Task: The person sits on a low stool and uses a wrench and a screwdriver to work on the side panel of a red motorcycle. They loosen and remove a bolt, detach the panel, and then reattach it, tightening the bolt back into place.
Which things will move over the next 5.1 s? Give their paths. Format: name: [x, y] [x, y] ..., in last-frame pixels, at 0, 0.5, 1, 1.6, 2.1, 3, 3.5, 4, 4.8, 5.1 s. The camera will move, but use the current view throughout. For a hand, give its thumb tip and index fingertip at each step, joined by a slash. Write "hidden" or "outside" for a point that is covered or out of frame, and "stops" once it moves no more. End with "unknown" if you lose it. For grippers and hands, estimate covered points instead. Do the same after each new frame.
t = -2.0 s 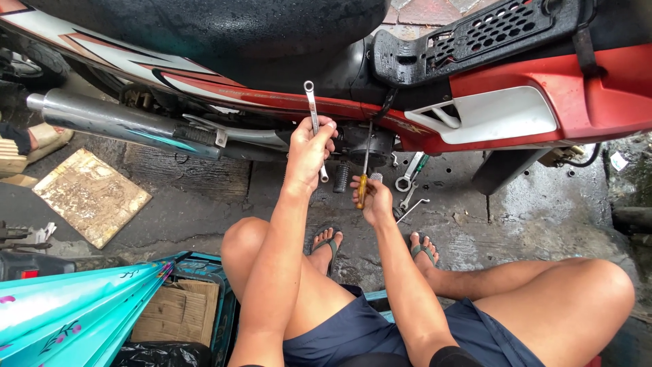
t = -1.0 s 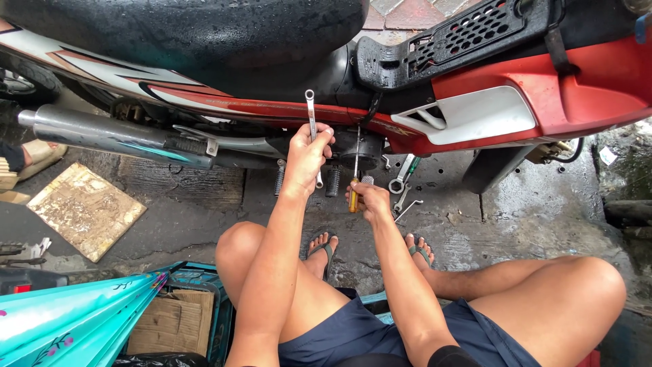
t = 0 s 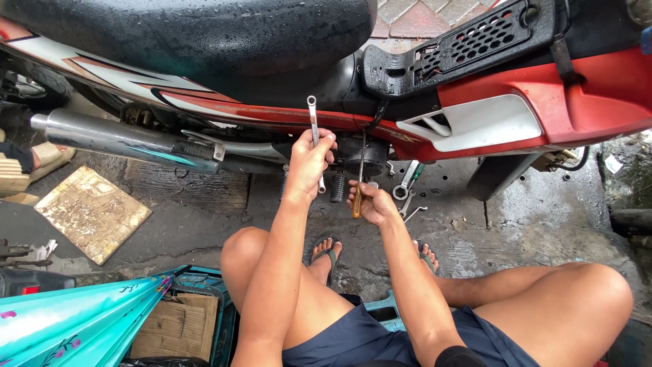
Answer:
right hand: [361, 186]/[351, 181] [363, 180]/[353, 180] [357, 185]/[352, 179] [365, 177]/[350, 170] [355, 179]/[356, 172] [364, 183]/[356, 169] [365, 181]/[349, 176] [360, 187]/[369, 176] [362, 182]/[364, 175] [356, 186]/[362, 180]

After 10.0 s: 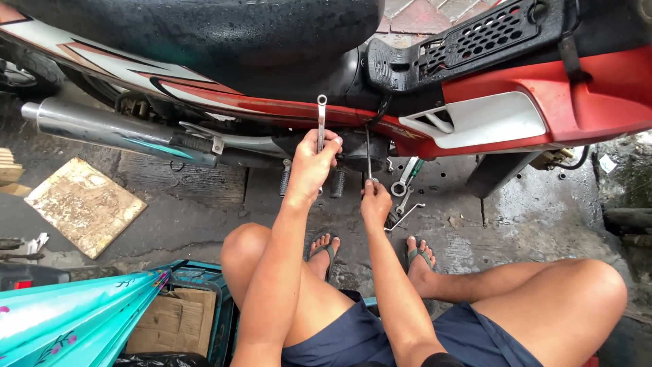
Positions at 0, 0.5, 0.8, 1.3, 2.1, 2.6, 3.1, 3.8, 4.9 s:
silver double-ended ring wrench: [321, 146] [330, 147] [345, 158] [359, 161] [354, 158] [353, 156] [355, 158] [358, 149] [407, 162]
yellow-handled screwdriver: [370, 171] [366, 171] [367, 173] [365, 180] [361, 175] [362, 177] [363, 178] [375, 181] [453, 167]
left hand: [340, 142]/[338, 139] [348, 145]/[345, 143] [358, 162]/[352, 162] [367, 169]/[370, 167] [365, 167]/[365, 165] [369, 166]/[366, 164] [368, 167]/[366, 166] [368, 150]/[370, 151] [428, 154]/[419, 156]
right hand: [369, 183]/[367, 185] [362, 177]/[361, 186] [367, 180]/[363, 188] [367, 178]/[357, 186] [361, 187]/[354, 191] [366, 180]/[351, 183] [367, 187]/[358, 187] [379, 191]/[369, 202] [454, 183]/[445, 183]

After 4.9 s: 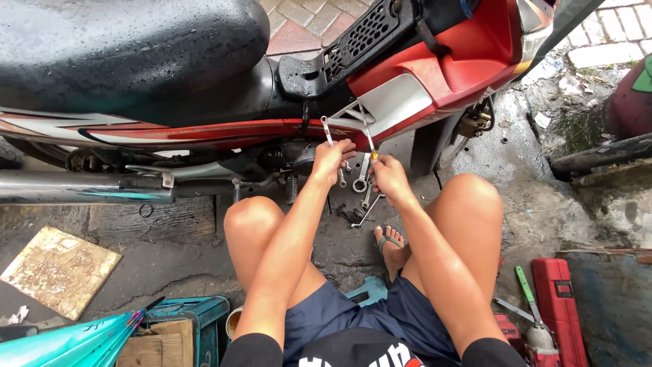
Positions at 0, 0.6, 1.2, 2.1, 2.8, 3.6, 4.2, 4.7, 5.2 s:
silver double-ended ring wrench: [334, 151] [343, 149] [341, 146] [333, 142] [307, 144] [344, 163] [308, 150] [336, 149] [344, 149]
yellow-handled screwdriver: [371, 145] [361, 144] [358, 143] [359, 141] [354, 155] [338, 157] [303, 154] [330, 159] [337, 158]
left hand: [349, 139]/[345, 143] [364, 141]/[355, 143] [359, 141]/[352, 143] [352, 137]/[343, 141] [315, 125]/[318, 131] [352, 153]/[359, 168] [292, 129]/[304, 148] [318, 127]/[331, 150] [328, 131]/[342, 152]
right hand: [374, 159]/[370, 161] [364, 162]/[360, 164] [361, 162]/[356, 164] [358, 150]/[359, 151] [352, 165]/[354, 162] [343, 199]/[343, 184] [347, 214]/[349, 191] [340, 215]/[346, 199] [343, 202]/[350, 188]

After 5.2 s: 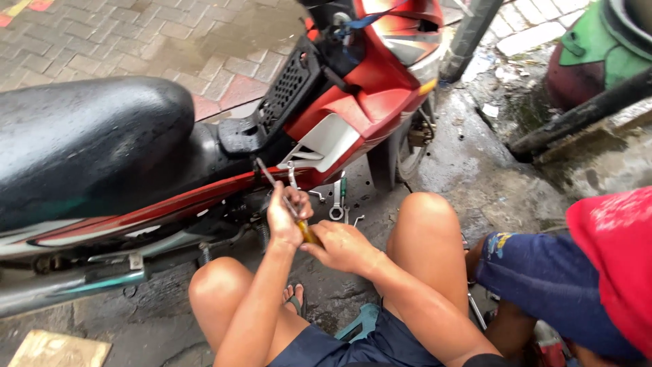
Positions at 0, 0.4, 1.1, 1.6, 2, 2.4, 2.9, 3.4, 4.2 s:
silver double-ended ring wrench: [296, 196] [294, 204] [289, 201] [235, 201] [230, 201] [281, 240] [304, 253] [326, 245] [288, 224]
yellow-handled screwdriver: [290, 207] [290, 203] [296, 200] [356, 143] [376, 149] [352, 180] [346, 194] [366, 195] [330, 228]
left hand: [277, 182]/[295, 199] [298, 192]/[305, 197] [310, 207]/[305, 206] [248, 202]/[228, 174] [243, 199]/[200, 168] [278, 225]/[290, 221] [313, 242]/[288, 218] [343, 235]/[341, 222] [280, 208]/[287, 200]
right hand: [304, 249]/[310, 233] [308, 239]/[311, 225] [313, 226]/[323, 221] [361, 167]/[348, 174] [384, 161]/[366, 169] [364, 198]/[352, 201] [351, 212]/[349, 204] [368, 205]/[367, 196] [350, 240]/[346, 235]

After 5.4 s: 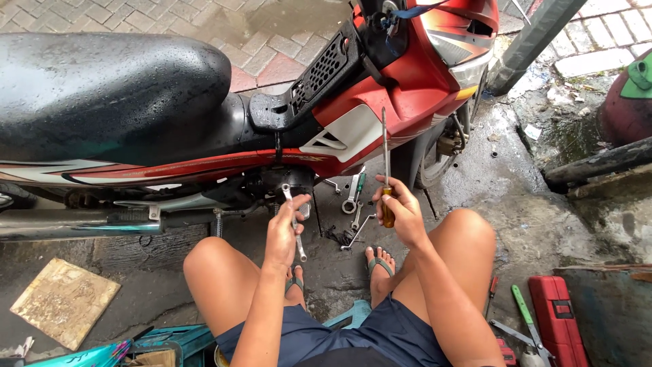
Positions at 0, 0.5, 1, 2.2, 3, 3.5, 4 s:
silver double-ended ring wrench: [294, 222] [314, 212] [317, 206] [318, 215] [377, 132] [367, 120] [365, 112]
yellow-handled screwdriver: [387, 173] [354, 183] [362, 181] [297, 225] [239, 220] [234, 212] [257, 214]
left hand: [291, 204]/[306, 196] [319, 223]/[307, 198] [317, 218]/[303, 187] [282, 197]/[298, 231] [239, 202]/[260, 210] [223, 188]/[235, 199] [251, 190]/[263, 201]
right hand: [386, 198]/[378, 177] [365, 207]/[360, 187] [370, 204]/[361, 185] [338, 210]/[331, 224] [381, 121]/[370, 125] [373, 116]/[368, 110] [378, 104]/[366, 100]

